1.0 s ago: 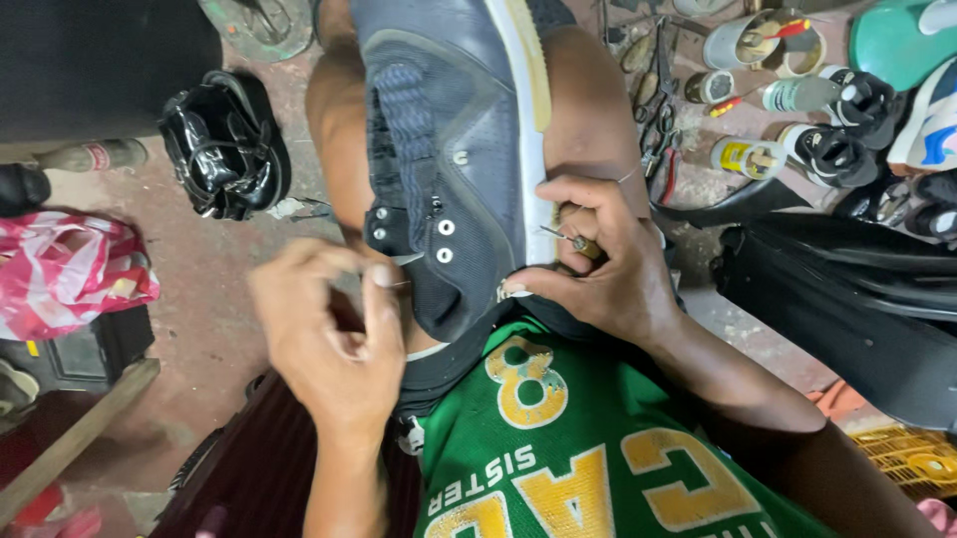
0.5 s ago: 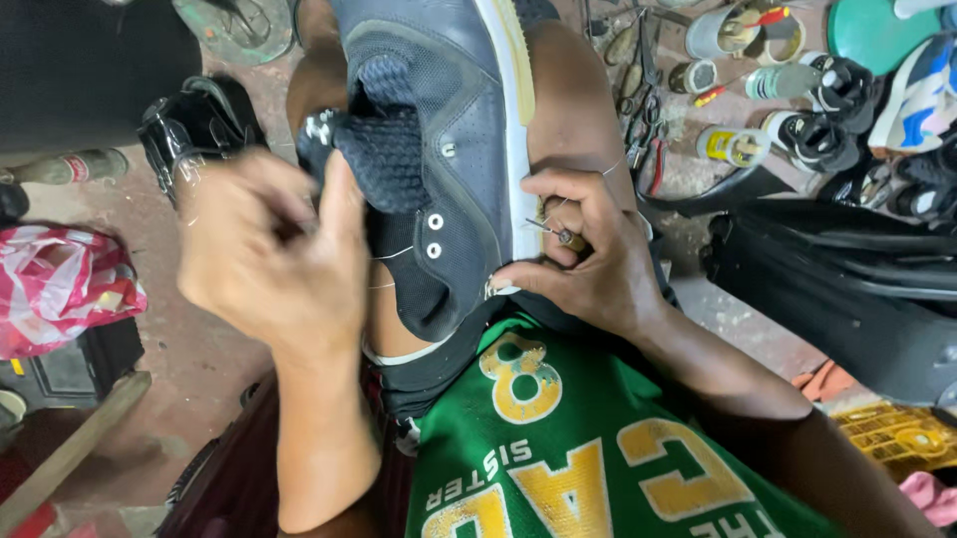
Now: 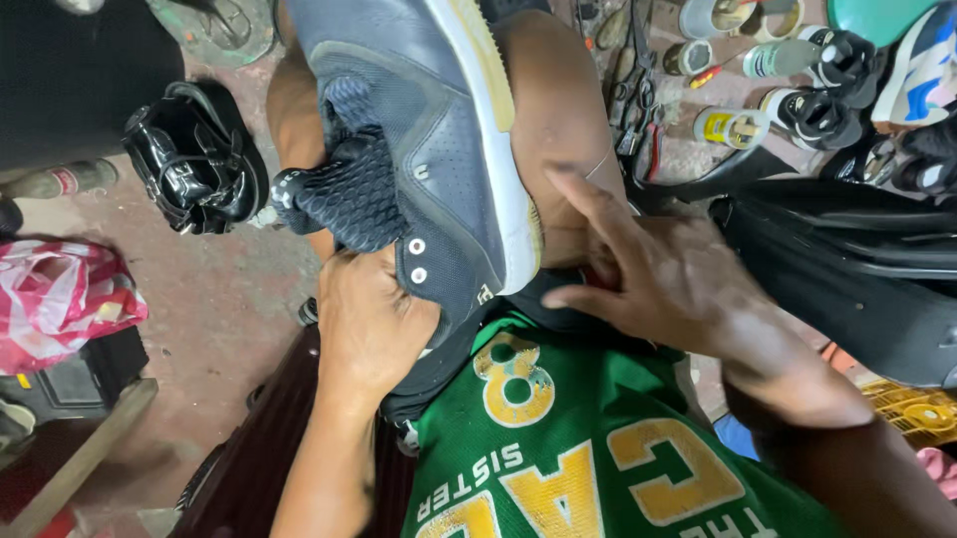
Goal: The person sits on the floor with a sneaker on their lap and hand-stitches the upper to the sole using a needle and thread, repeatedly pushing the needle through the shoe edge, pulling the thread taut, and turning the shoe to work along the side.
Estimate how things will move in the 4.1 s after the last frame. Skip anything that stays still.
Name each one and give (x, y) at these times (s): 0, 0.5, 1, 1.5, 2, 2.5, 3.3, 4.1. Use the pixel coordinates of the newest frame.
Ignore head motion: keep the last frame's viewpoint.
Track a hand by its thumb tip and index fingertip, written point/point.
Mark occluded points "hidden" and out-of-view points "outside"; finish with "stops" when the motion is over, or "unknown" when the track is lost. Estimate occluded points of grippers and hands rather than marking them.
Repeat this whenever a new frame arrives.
dark gray sneaker with white and tan sole: (419, 149) (420, 151) (417, 152) (373, 129) (409, 136) (355, 167) (494, 95) (361, 253)
small stitching awl: (558, 234) (564, 234) (548, 227) (506, 191) hidden hidden hidden hidden
white stitching thread: (595, 169) (530, 235) (561, 147) (547, 117) (552, 202) (576, 104) (348, 288) (521, 317)
left hand: (436, 271)/(437, 276) (430, 276)/(433, 281) (460, 274)/(453, 254) (442, 244)/(434, 206) (470, 288)/(462, 272) (415, 341)/(427, 321) (222, 305)/(210, 279) (252, 242)/(188, 224)
right hand: (563, 302)/(564, 175) (562, 245)/(576, 236) (501, 212)/(523, 225) (457, 165)/(481, 187) (617, 161)/(599, 172) (522, 295)/(476, 181) (551, 177)/(467, 172) (524, 232)/(453, 242)

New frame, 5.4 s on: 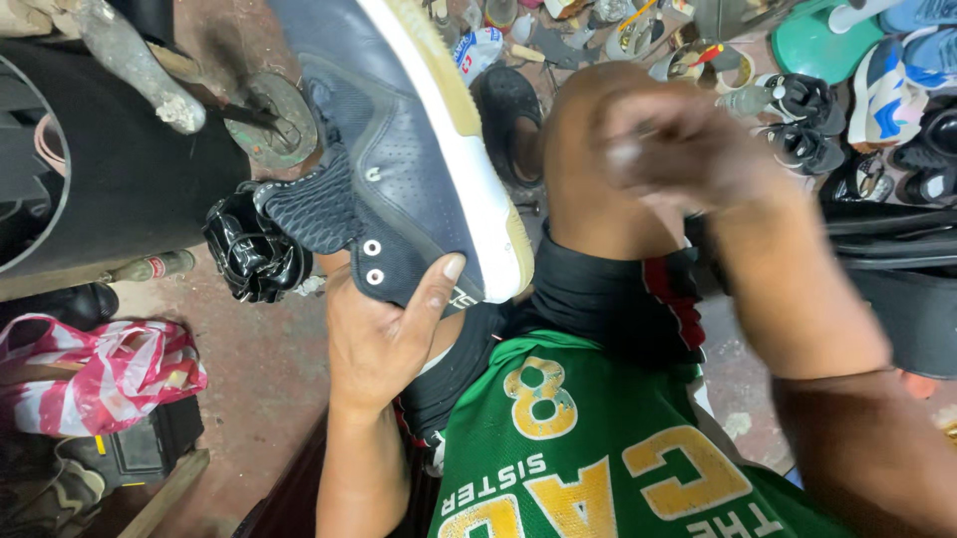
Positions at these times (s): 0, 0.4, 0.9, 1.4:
dark gray sneaker with white and tan sole: (401, 149) (405, 163) (218, 219) (407, 175)
white stitching thread: hidden hidden (439, 291) (615, 202)
left hand: (451, 264)/(445, 246) (429, 299)/(413, 242) (280, 381)/(232, 285) (446, 268)/(438, 258)
right hand: (619, 159)/(627, 169) (714, 109)/(678, 87) (540, 237)/(519, 252) (826, 79)/(825, 55)

